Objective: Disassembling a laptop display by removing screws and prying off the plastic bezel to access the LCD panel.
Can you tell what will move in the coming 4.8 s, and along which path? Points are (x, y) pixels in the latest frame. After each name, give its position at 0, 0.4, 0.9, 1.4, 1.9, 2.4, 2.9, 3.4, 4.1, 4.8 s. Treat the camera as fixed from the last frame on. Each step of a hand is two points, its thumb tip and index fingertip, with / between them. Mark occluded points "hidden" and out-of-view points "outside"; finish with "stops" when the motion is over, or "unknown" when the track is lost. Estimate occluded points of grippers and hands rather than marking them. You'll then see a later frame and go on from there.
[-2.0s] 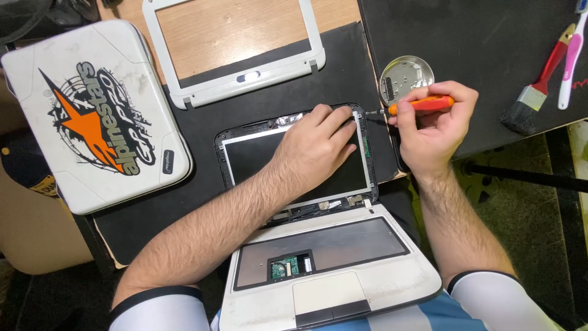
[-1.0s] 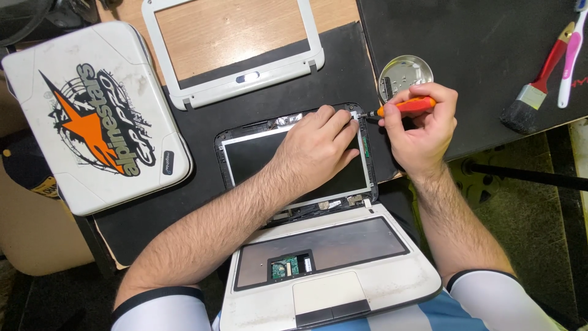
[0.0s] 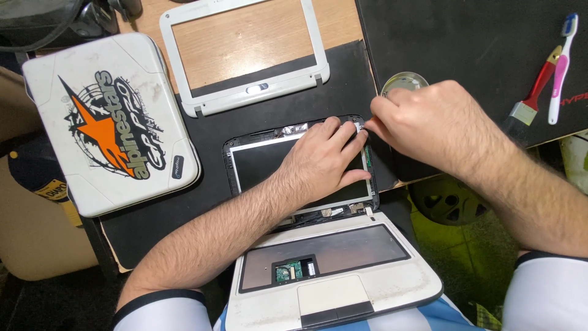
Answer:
orange and red screwdriver: (367, 125) (371, 123) (368, 126) hidden hidden hidden (489, 87) (470, 95) (407, 85) (408, 94)
left hand: (373, 177)/(361, 132) (371, 177)/(362, 132) (372, 177)/(363, 130) (371, 174)/(360, 137) (370, 174)/(360, 137) (369, 172)/(362, 140) (368, 170)/(365, 130) (364, 166)/(360, 143) (360, 166)/(359, 141) (358, 166)/(359, 141)
right hand: (371, 119)/(400, 122) (372, 123)/(395, 121) (392, 121)/(396, 127) (378, 121)/(385, 119) (378, 124)/(382, 123) (376, 123)/(383, 119) (466, 85)/(480, 80) (468, 81)/(455, 91) (391, 107)/(407, 96) (407, 101)/(409, 94)

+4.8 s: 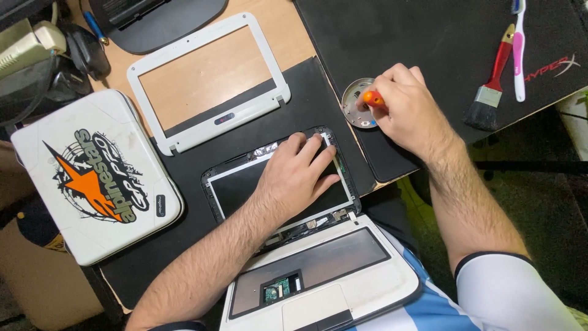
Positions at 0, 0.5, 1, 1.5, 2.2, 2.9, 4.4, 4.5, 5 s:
orange and red screwdriver: (371, 98) (381, 111) (408, 131) (442, 116) (425, 120) (419, 121) (410, 111) (415, 113) (400, 126)
round metal lid holding screws: (362, 103) (368, 116) (369, 137) stops
left hand: (336, 176)/(332, 151) (336, 175)/(331, 150) (337, 176)/(332, 151) (336, 176)/(334, 151) (369, 174)/(367, 134) (371, 175)/(367, 138) (317, 188)/(312, 188) stops
right hand: (373, 105)/(372, 99) (364, 147)/(375, 111) (377, 165)/(399, 139) (447, 109)/(434, 114) (404, 117)/(414, 119) (397, 118)/(407, 120) (389, 113)/(394, 111) (391, 114)/(396, 113) (378, 126)/(389, 125)

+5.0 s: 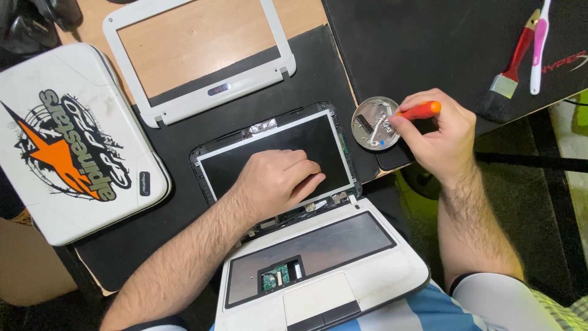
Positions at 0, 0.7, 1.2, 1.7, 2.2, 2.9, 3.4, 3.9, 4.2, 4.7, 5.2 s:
orange and red screwdriver: (415, 112) (420, 112) (422, 111) (431, 103) (401, 125) (369, 146) (367, 151) (368, 152) (368, 156) (411, 143) (364, 148)
left hand: (319, 176)/(314, 174) (321, 174)/(311, 175) (321, 174)/(310, 176) (321, 174)/(313, 175) (323, 174)/(318, 172) (320, 168)/(315, 164) (322, 172)/(313, 168) (321, 171)/(313, 169) (322, 173)/(312, 169) (305, 156)/(302, 156) (163, 237)/(173, 242)
right hand: (390, 110)/(402, 110) (398, 110)/(411, 103) (398, 110)/(412, 104) (407, 104)/(425, 99) (378, 129)/(397, 119) (349, 154)/(365, 140) (344, 160)/(361, 146) (345, 161)/(362, 148) (344, 164)/(361, 150) (387, 148)/(414, 131) (353, 160)/(366, 135)

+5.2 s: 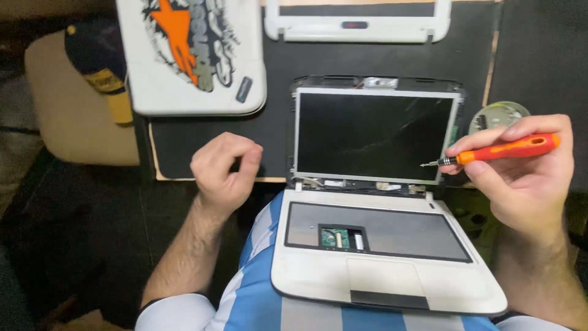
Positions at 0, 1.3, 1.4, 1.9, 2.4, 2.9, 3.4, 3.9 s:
orange and red screwdriver: (496, 152) (303, 145) (303, 146) (310, 169) (304, 170) (297, 172) (290, 173) (290, 176)
left hand: (254, 146)/(255, 155) (280, 178)/(285, 175) (279, 179)/(286, 175) (275, 178)/(283, 174) (274, 178)/(279, 174) (280, 177)/(272, 166) (276, 178)/(275, 174) (272, 176)/(278, 176)
right hand: (470, 159)/(511, 138) (296, 161)/(300, 138) (296, 163)/(300, 138) (302, 177)/(305, 172) (282, 182)/(317, 185) (288, 169)/(298, 180) (291, 179)/(318, 177) (290, 193)/(326, 186)

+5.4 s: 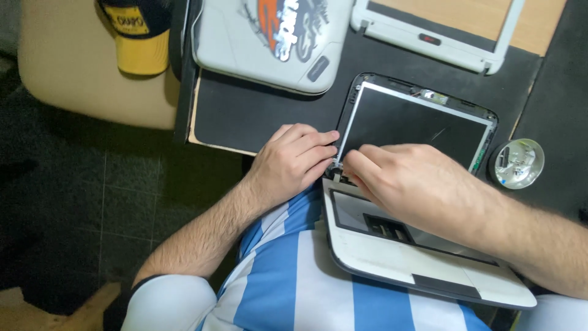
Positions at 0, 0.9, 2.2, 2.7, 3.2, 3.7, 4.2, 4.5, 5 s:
orange and red screwdriver: hidden (587, 194) (550, 175) (549, 175) (552, 173) (551, 172) (550, 175) (565, 177) outside
left hand: (332, 156)/(335, 150) (358, 121)/(356, 123) (474, 166)/(484, 158) (471, 164)/(484, 158) (470, 164)/(483, 158) (470, 164)/(483, 158) (471, 164)/(484, 159) (470, 166)/(498, 160) (465, 171)/(499, 162)
right hand: (353, 173)/(373, 181) outside/(575, 188) (525, 164)/(558, 170) (522, 163)/(556, 169) (527, 161)/(561, 169) (529, 159)/(561, 167) (528, 162)/(557, 170) (545, 165)/(574, 172) outside

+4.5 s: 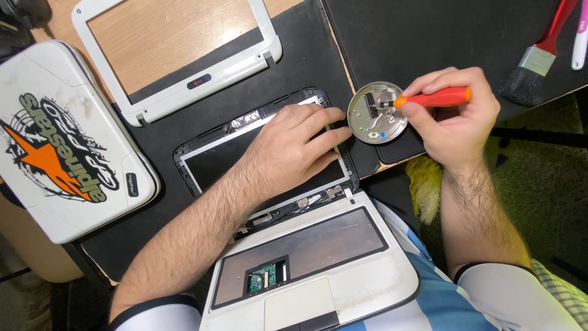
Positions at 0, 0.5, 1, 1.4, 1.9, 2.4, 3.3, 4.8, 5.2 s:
orange and red screwdriver: (426, 99) (465, 91) (454, 98) (455, 100) (446, 99) (440, 104) (452, 87) (427, 101) (429, 102)
left hand: (336, 147)/(346, 132) (338, 152)/(350, 132) (339, 158)/(353, 136) (338, 156)/(351, 133) (338, 156)/(351, 132) (339, 157)/(352, 133) (340, 159)/(352, 133) (345, 132)/(357, 104) (370, 129)/(370, 113)
right hand: (400, 100)/(431, 89) (447, 83)/(469, 79) (433, 91)/(456, 87) (433, 93)/(457, 87) (423, 90)/(447, 88) (417, 97)/(443, 91) (431, 79)/(452, 77) (410, 101)/(432, 78) (408, 103)/(435, 80)

